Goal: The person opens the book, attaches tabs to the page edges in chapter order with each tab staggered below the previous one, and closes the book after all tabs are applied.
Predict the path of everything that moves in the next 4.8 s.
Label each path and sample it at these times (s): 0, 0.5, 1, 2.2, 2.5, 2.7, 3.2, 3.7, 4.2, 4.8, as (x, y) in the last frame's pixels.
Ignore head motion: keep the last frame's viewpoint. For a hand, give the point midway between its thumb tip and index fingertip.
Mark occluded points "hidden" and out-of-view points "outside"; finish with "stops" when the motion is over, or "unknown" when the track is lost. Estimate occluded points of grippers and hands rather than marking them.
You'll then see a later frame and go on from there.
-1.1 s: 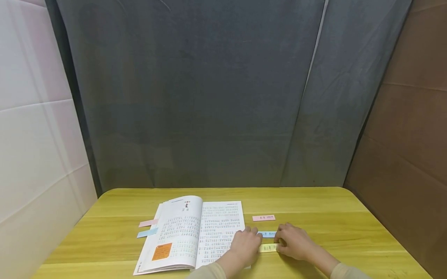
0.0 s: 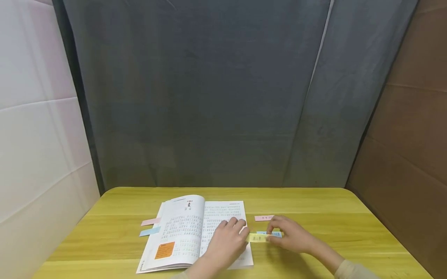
yellow index tab: (261, 238) (244, 240) (242, 244) (239, 248) (239, 248) (240, 246) (253, 239) (272, 231) (282, 228) (288, 226)
yellow sticky tab pad: (261, 239) (244, 242) (242, 246) (239, 249) (239, 250) (240, 249) (246, 247) (259, 247) (269, 247) (274, 249)
left hand: (237, 235) (223, 244) (219, 249) (218, 251) (218, 251) (219, 250) (224, 250) (237, 248) (247, 248) (253, 247)
right hand: (257, 236) (244, 240) (241, 244) (240, 242) (239, 243) (242, 243) (258, 236) (275, 230) (286, 227) (290, 226)

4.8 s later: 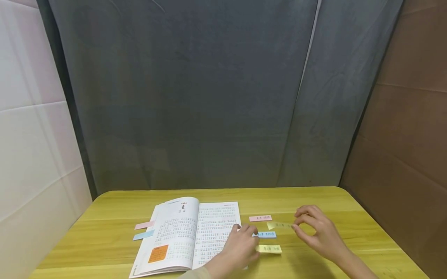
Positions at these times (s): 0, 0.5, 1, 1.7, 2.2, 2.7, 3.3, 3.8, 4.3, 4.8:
yellow index tab: (281, 226) (282, 225) (282, 226) (271, 228) (254, 239) (251, 242) (252, 244) stops
left hand: (247, 247) (249, 249) (249, 251) (232, 244) (215, 247) (222, 250) (229, 257) (235, 258) stops
right hand: (283, 226) (284, 226) (284, 226) (273, 229) (254, 235) (250, 238) (252, 238) (251, 239) stops

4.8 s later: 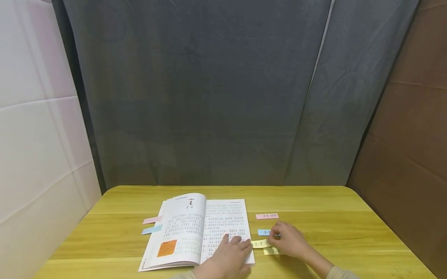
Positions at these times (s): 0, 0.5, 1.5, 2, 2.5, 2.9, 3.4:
open book with tabs: (199, 233) (199, 233) (199, 233) (199, 233) (204, 229) (208, 226) (212, 225)
left hand: (243, 256) (242, 258) (189, 267) unknown
right hand: (260, 240) (261, 238) (242, 244) (238, 253) stops

